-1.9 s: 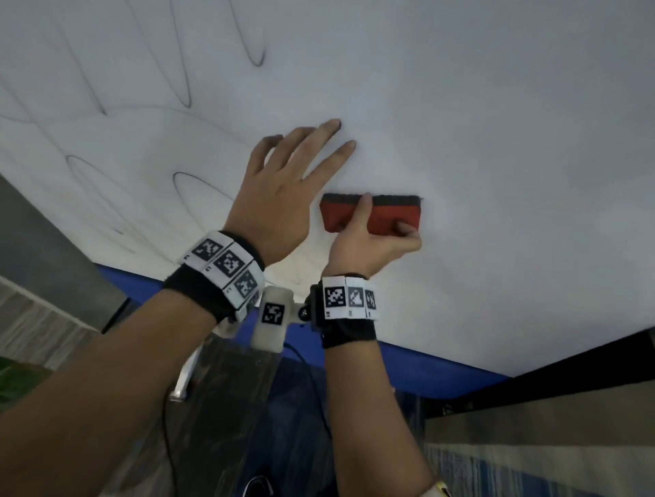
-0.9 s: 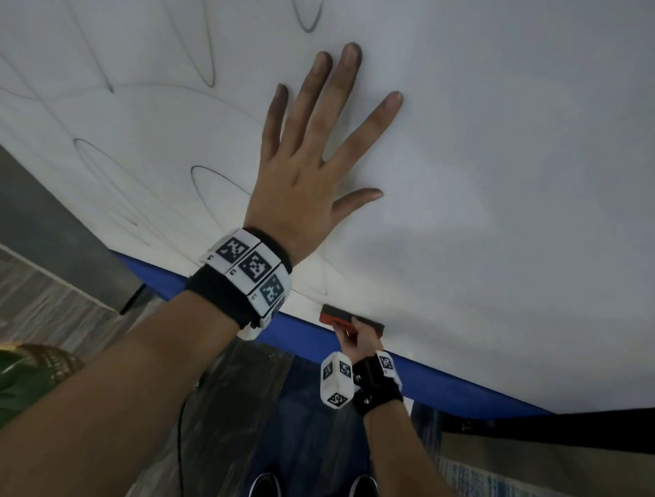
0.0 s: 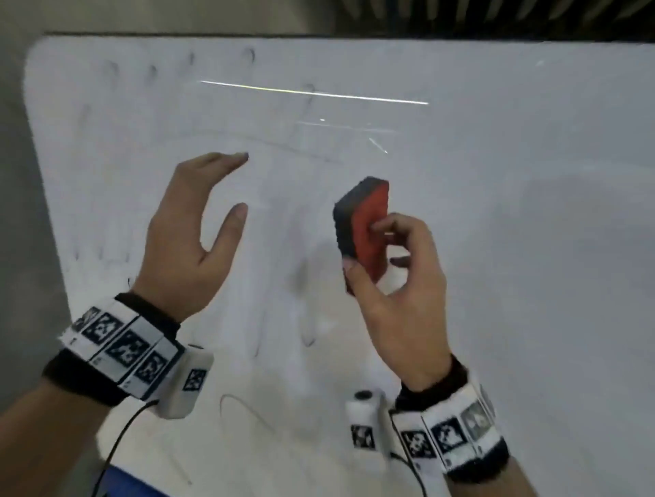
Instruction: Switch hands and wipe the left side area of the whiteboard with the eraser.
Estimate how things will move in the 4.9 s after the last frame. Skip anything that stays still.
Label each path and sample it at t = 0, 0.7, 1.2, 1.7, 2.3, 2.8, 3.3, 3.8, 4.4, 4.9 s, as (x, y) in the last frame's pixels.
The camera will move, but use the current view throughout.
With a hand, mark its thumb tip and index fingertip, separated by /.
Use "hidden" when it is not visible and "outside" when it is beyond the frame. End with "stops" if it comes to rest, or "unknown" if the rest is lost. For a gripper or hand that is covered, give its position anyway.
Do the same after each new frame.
red whiteboard eraser: (363, 232) (280, 68) (286, 134) (228, 72) (212, 91) (236, 139) (303, 264) (300, 302) (261, 255) (234, 175)
left hand: (239, 206)/(236, 158) (289, 107)/(268, 63) (287, 166)/(276, 125) (232, 103)/(215, 64) (225, 120)/(204, 86) (249, 166)/(228, 133) (306, 288)/(298, 253) (307, 321)/(291, 289) (274, 272)/(251, 240) (240, 202)/(226, 164)
right hand: (347, 265)/(370, 230) (417, 56)/outside (410, 75)/(438, 35) (408, 71)/(441, 39) (400, 71)/(442, 46) (397, 86)/(439, 42) (387, 113)/(443, 35) (390, 114)/(443, 32) (388, 112)/(443, 35) (375, 100)/(432, 39)

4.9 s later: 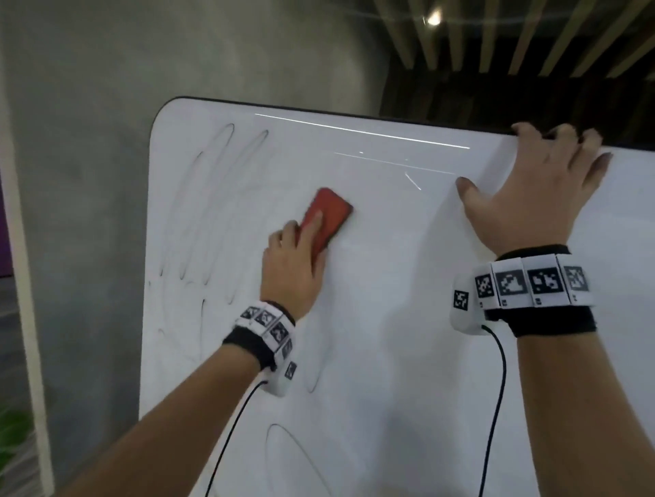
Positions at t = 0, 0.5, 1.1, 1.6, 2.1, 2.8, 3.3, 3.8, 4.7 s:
red whiteboard eraser: (320, 225) (261, 157) (230, 154) (204, 135) (193, 150) (179, 195) (192, 185) (237, 216) (259, 267)
left hand: (323, 250)/(315, 215) (272, 173)/(254, 148) (244, 170)/(222, 149) (222, 148)/(200, 133) (208, 163)/(188, 146) (195, 205)/(170, 192) (210, 195)/(185, 182) (248, 231)/(229, 205) (261, 285)/(253, 256)
right hand: (467, 179)/(527, 133) (362, 157)/(400, 117) (362, 155)/(406, 118) (330, 159)/(368, 112) (324, 160)/(365, 114) (323, 158)/(367, 115) (322, 160)/(367, 113) (325, 162)/(369, 110) (307, 215)/(329, 158)

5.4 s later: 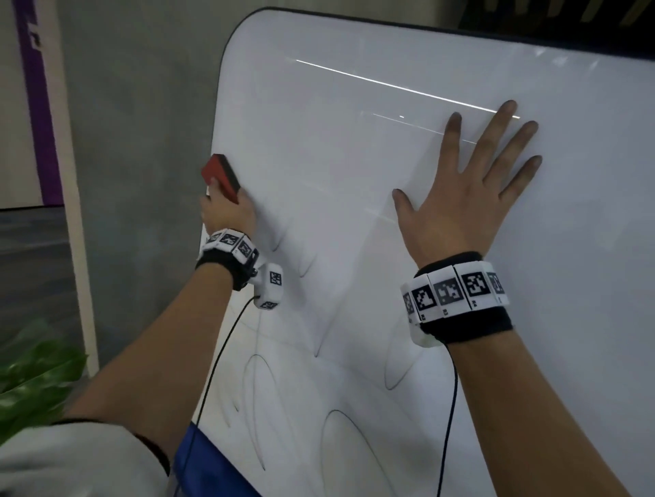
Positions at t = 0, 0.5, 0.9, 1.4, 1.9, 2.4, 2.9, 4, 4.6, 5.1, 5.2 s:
red whiteboard eraser: (222, 180) (241, 179) (221, 220) (223, 215) (208, 254) (246, 246) (246, 246) (311, 274) (408, 331) (371, 301) (422, 369)
left hand: (238, 191)/(211, 181) (258, 192)/(230, 175) (236, 232)/(208, 223) (239, 224)/(212, 219) (219, 256)/(199, 254) (261, 261)/(235, 244) (262, 258)/(234, 244) (331, 290)/(298, 267) (407, 360)/(404, 320) (392, 326)/(360, 293) (428, 397)/(412, 356)
right hand: (402, 189)/(466, 116) (396, 187)/(460, 118) (397, 193)/(455, 126) (397, 197)/(450, 130) (402, 205)/(446, 138) (403, 214)/(441, 145) (422, 236)/(440, 173) (461, 279)/(494, 216) (528, 304)/(582, 255) (539, 322)/(583, 270) (536, 326)/(581, 275)

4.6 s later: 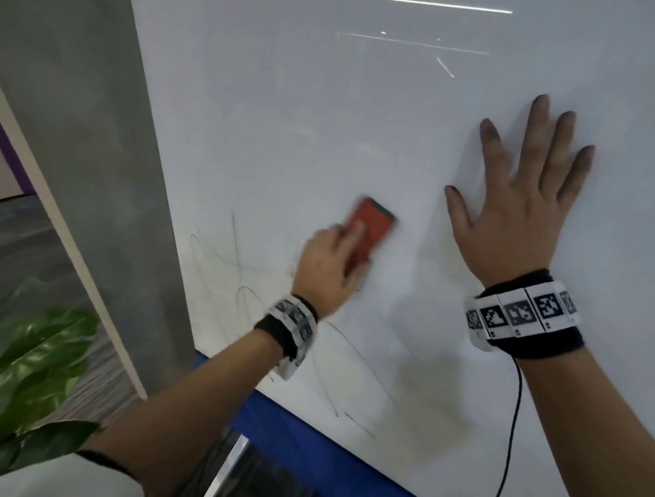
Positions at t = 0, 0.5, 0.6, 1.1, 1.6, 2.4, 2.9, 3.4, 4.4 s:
red whiteboard eraser: (363, 235) (328, 213) (381, 267) (344, 273) (385, 270) (387, 386) (394, 397) (383, 416) (383, 419)
left hand: (365, 260)/(359, 225) (350, 233)/(317, 208) (389, 289)/(371, 256) (369, 283)/(333, 270) (409, 283)/(375, 273) (399, 382)/(378, 385) (409, 401)/(380, 395) (394, 418)/(362, 412) (395, 422)/(363, 414)
right hand: (457, 182)/(499, 122) (468, 198)/(503, 139) (466, 202)/(501, 144) (473, 228)/(497, 169) (489, 281)/(514, 229) (494, 304)/(515, 253) (492, 312)/(514, 264) (489, 325)/(511, 283) (477, 339)/(512, 299)

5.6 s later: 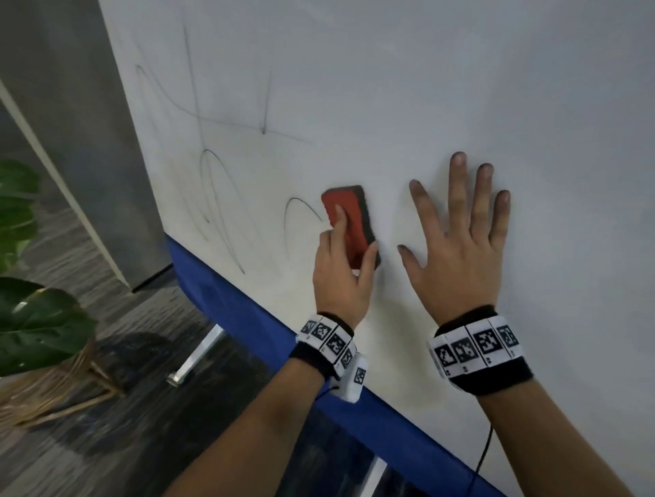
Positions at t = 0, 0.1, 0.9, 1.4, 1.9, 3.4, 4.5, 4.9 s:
red whiteboard eraser: (351, 226) (333, 219) (341, 240) (293, 275) (283, 261) (173, 52) (160, 138) (195, 30)
left hand: (372, 242)/(334, 207) (353, 234)/(316, 202) (355, 258)/(325, 221) (303, 269)/(271, 269) (290, 253)/(261, 255) (189, 50)/(148, 35) (162, 130)/(137, 135) (215, 38)/(174, 4)
right hand: (411, 241)/(427, 176) (410, 239)/(426, 175) (402, 241)/(422, 178) (402, 245)/(420, 184) (406, 236)/(415, 186) outside (270, 17)/outside (266, 21)/outside

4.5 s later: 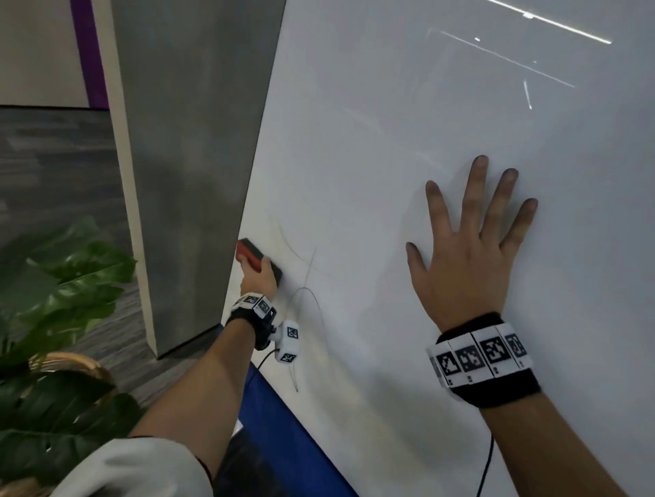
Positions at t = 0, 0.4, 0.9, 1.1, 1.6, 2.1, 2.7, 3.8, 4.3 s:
red whiteboard eraser: (259, 262) (340, 220) (323, 251) (293, 284) (309, 317) (318, 364) (290, 294) (280, 366) (327, 417)
left hand: (264, 259)/(239, 255) (357, 231)/(327, 198) (336, 256)/(304, 235) (305, 283)/(276, 275) (320, 318)/(290, 309) (326, 365)/(298, 358) (294, 293)/(272, 285) (286, 360)/(264, 353) (332, 427)/(323, 402)
right hand: (418, 239)/(442, 181) (414, 241)/(440, 182) (415, 246)/(439, 188) (415, 246)/(437, 190) (412, 250)/(434, 196) (422, 285)/(421, 227) (416, 322)/(406, 270) (394, 331)/(392, 282) (401, 395)/(392, 351)

